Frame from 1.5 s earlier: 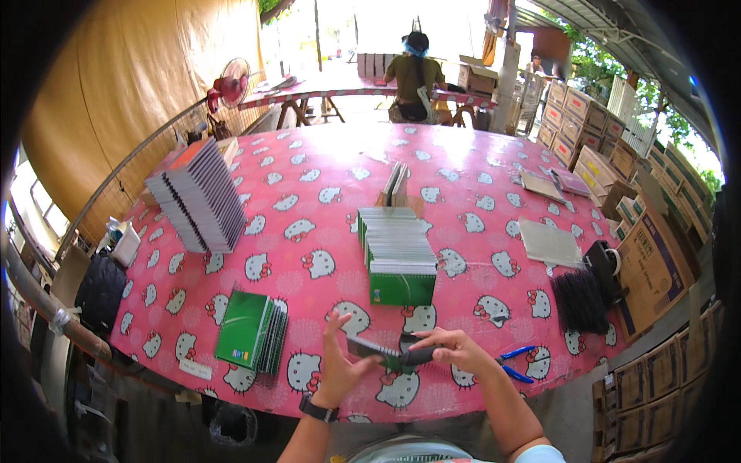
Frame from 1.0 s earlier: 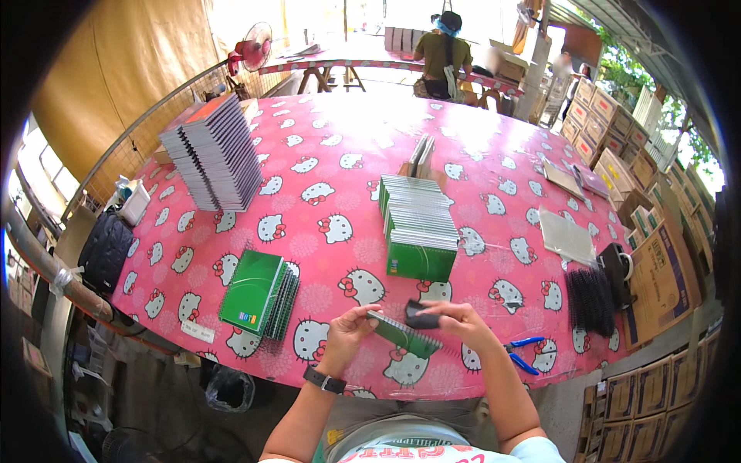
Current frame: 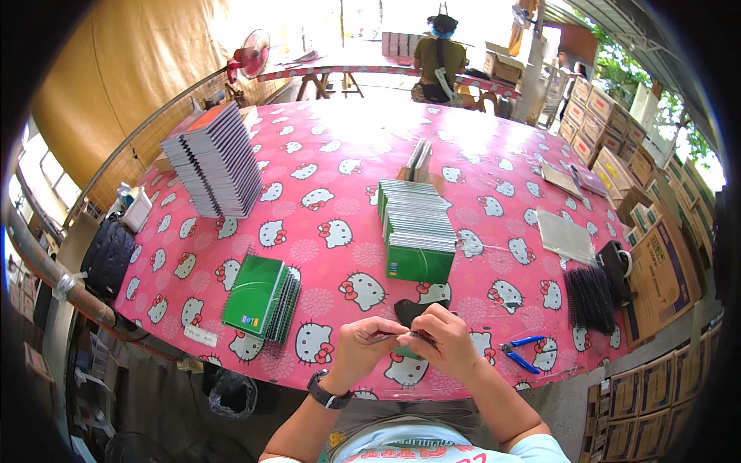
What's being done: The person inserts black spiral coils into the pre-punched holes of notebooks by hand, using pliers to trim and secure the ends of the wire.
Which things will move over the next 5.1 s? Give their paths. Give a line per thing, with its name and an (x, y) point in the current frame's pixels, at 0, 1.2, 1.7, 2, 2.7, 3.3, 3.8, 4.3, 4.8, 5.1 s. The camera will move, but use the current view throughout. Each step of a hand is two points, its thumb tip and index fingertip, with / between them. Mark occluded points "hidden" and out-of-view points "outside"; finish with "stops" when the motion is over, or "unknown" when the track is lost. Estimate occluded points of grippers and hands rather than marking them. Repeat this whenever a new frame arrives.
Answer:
green notebook: (405, 344) (252, 290) stops
green notebook: (419, 265) (419, 265) (419, 265) (419, 265) (426, 260) (395, 346) (407, 343) (401, 345) (403, 344) (407, 340)
black spiral coil: (405, 336) (277, 296) (275, 300) stops
black spiral coil: hidden hidden hidden hidden hidden hidden hidden hidden (565, 278) (471, 343)
left hand: (400, 340)/(401, 331) (215, 303)/(237, 291) (220, 298)/(227, 283) (197, 305)/(189, 291) (343, 314)/(342, 298) (381, 339)/(376, 320) (416, 349)/(430, 340) stops
right hand: (402, 342)/(412, 328) (286, 249)/(278, 251) (284, 254)/(276, 255) (379, 244)/(374, 233) (430, 245)/(432, 236) (414, 338)/(413, 329) (566, 299)/(573, 294) (568, 298)/(572, 291) (562, 292)/(568, 273) (463, 353)/(458, 337)

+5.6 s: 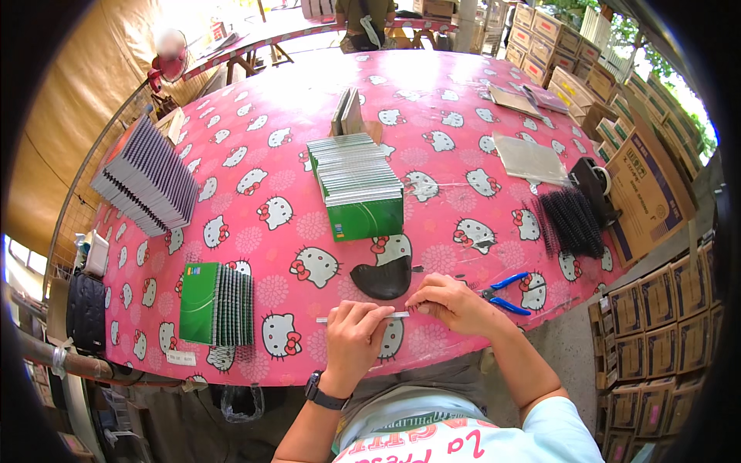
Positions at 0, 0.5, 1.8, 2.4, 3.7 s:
black rubber pad: (383, 279) (383, 279) (415, 317) (404, 313) (348, 297)
green notebook: (364, 317) (363, 316) (366, 320) (367, 322) (383, 312)
black spiral coil: (431, 307) (429, 309) (422, 329) (384, 320) (379, 307)
left hand: (386, 320)/(391, 310) (386, 320)/(389, 306) (385, 328)/(372, 316) (376, 318)/(341, 288) (376, 316)/(362, 305)
right hand: (421, 310)/(411, 305) (420, 315)/(407, 296) (429, 321)/(412, 311) (419, 313)/(402, 306) (390, 308)/(385, 280)

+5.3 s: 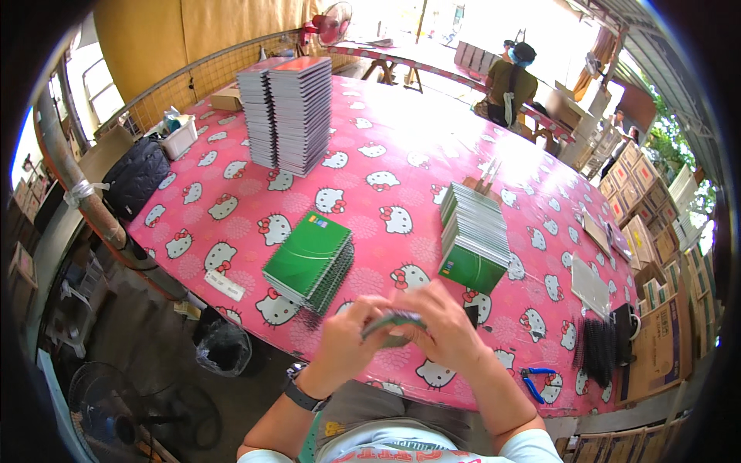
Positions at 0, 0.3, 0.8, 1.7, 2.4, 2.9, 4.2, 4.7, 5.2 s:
green notebook: (391, 325) (306, 252) (303, 254) (305, 253) stops
green notebook: (471, 270) (471, 270) (471, 270) (471, 270) (481, 273) (472, 290) (441, 338) stops
black spiral coil: (391, 318) (284, 236) stops
left hand: (386, 320)/(376, 302) (277, 254)/(263, 244) (248, 256)/(273, 245) (245, 272)/(288, 248) (476, 269)/(483, 261) (469, 284)/(475, 279) (450, 344)/(464, 342) (454, 343)/(463, 340) (465, 355)/(475, 340)
right hand: (399, 321)/(401, 296) (363, 226)/(363, 211) (343, 220)/(332, 229) (358, 230)/(337, 240) (510, 337)/(514, 326) (569, 340)/(574, 341) (488, 356)/(491, 348) (490, 353)/(489, 346) (482, 360)/(484, 335)

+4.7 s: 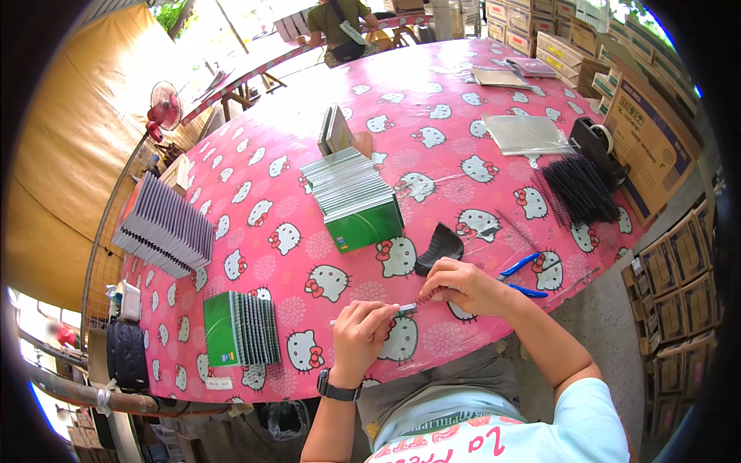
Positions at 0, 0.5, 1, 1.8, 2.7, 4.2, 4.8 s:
black rubber pad: (440, 249) (440, 249) (430, 249) (448, 300) (428, 291) (417, 278) (417, 278)
green notebook: (375, 315) (375, 315) (378, 320) (394, 326) (400, 320) (355, 361) (323, 370)
black spiral coil: (433, 300) (433, 308) (435, 328) (458, 331) (398, 319) (348, 365) (314, 374)
left hand: (390, 314)/(394, 307) (412, 315)/(408, 298) (413, 318)/(407, 307) (407, 329)/(396, 321) (390, 315)/(376, 308) (368, 351)/(353, 347) (348, 356)/(322, 343)
right hand: (434, 298)/(426, 294) (433, 309)/(415, 286) (434, 278)/(432, 241) (453, 313)/(437, 303) (427, 310)/(408, 298) (359, 365)/(360, 347) (340, 357)/(332, 348)

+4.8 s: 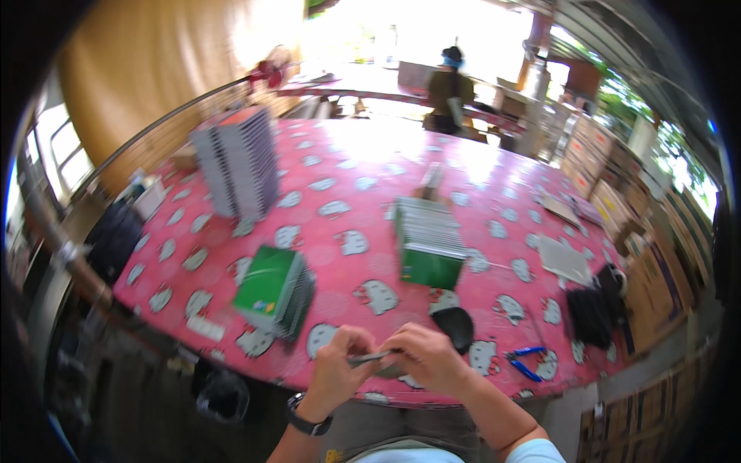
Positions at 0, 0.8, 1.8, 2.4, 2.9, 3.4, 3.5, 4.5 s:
green notebook: (373, 359) (262, 283) stops
green notebook: (431, 270) (431, 270) (377, 328) (376, 353) (379, 355) (384, 354) stops
black spiral coil: (373, 357) (284, 293) stops
black spiral coil: (535, 328) (535, 328) (535, 328) (535, 328) (504, 321) (447, 362) stops
left hand: (382, 361)/(365, 340) (223, 287)/(240, 281) (375, 324)/(365, 304) (405, 356)/(416, 349) (409, 359)/(417, 354) (412, 360)/(420, 356) (414, 361)/(421, 355) (429, 367)/(427, 351)
right hand: (387, 355)/(387, 344) (294, 250)/(286, 244) (410, 325)/(411, 315) (490, 304)/(489, 302) (502, 321)/(500, 306) (444, 363)/(442, 354) (441, 366)/(439, 356) (443, 368)/(444, 361)

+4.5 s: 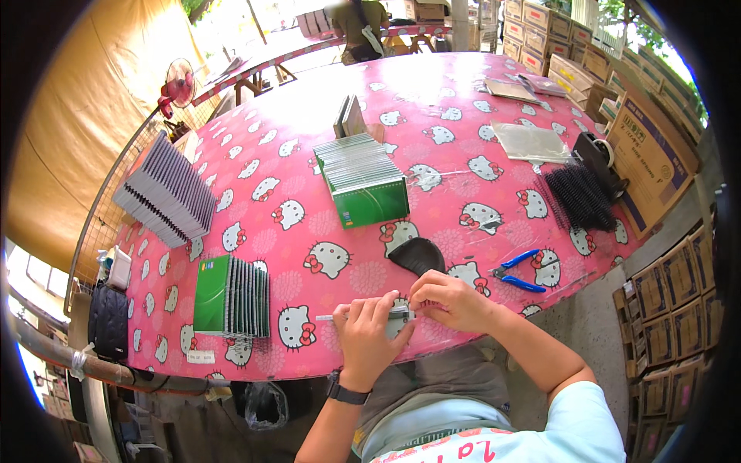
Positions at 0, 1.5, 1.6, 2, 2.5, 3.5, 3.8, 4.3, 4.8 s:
black rubber pad: (418, 256) (411, 273) (425, 301) (411, 295) (397, 301) (378, 298) (374, 270) stops
green notebook: (368, 316) (372, 317) (364, 318) (371, 321) (370, 321) (387, 318) (393, 313) (370, 326) (371, 332)
black spiral coil: (426, 309) (425, 332) (443, 324) (426, 323) (416, 323) (408, 312) (403, 309) (364, 323) (373, 324)
left hand: (407, 316)/(396, 300) (398, 327)/(385, 314) (384, 326)/(373, 317) (388, 329)/(375, 319) (380, 323)/(330, 286) (377, 324)/(356, 318) (375, 322)/(357, 315) (367, 326)/(354, 320) (362, 337)/(348, 327)
right hand: (421, 313)/(416, 307) (417, 299)/(404, 271) (432, 311)/(410, 299) (419, 307)/(410, 298) (409, 305)/(393, 297) (389, 306)/(374, 299) (388, 304)/(380, 272) (353, 344)/(333, 301) (350, 342)/(348, 323)

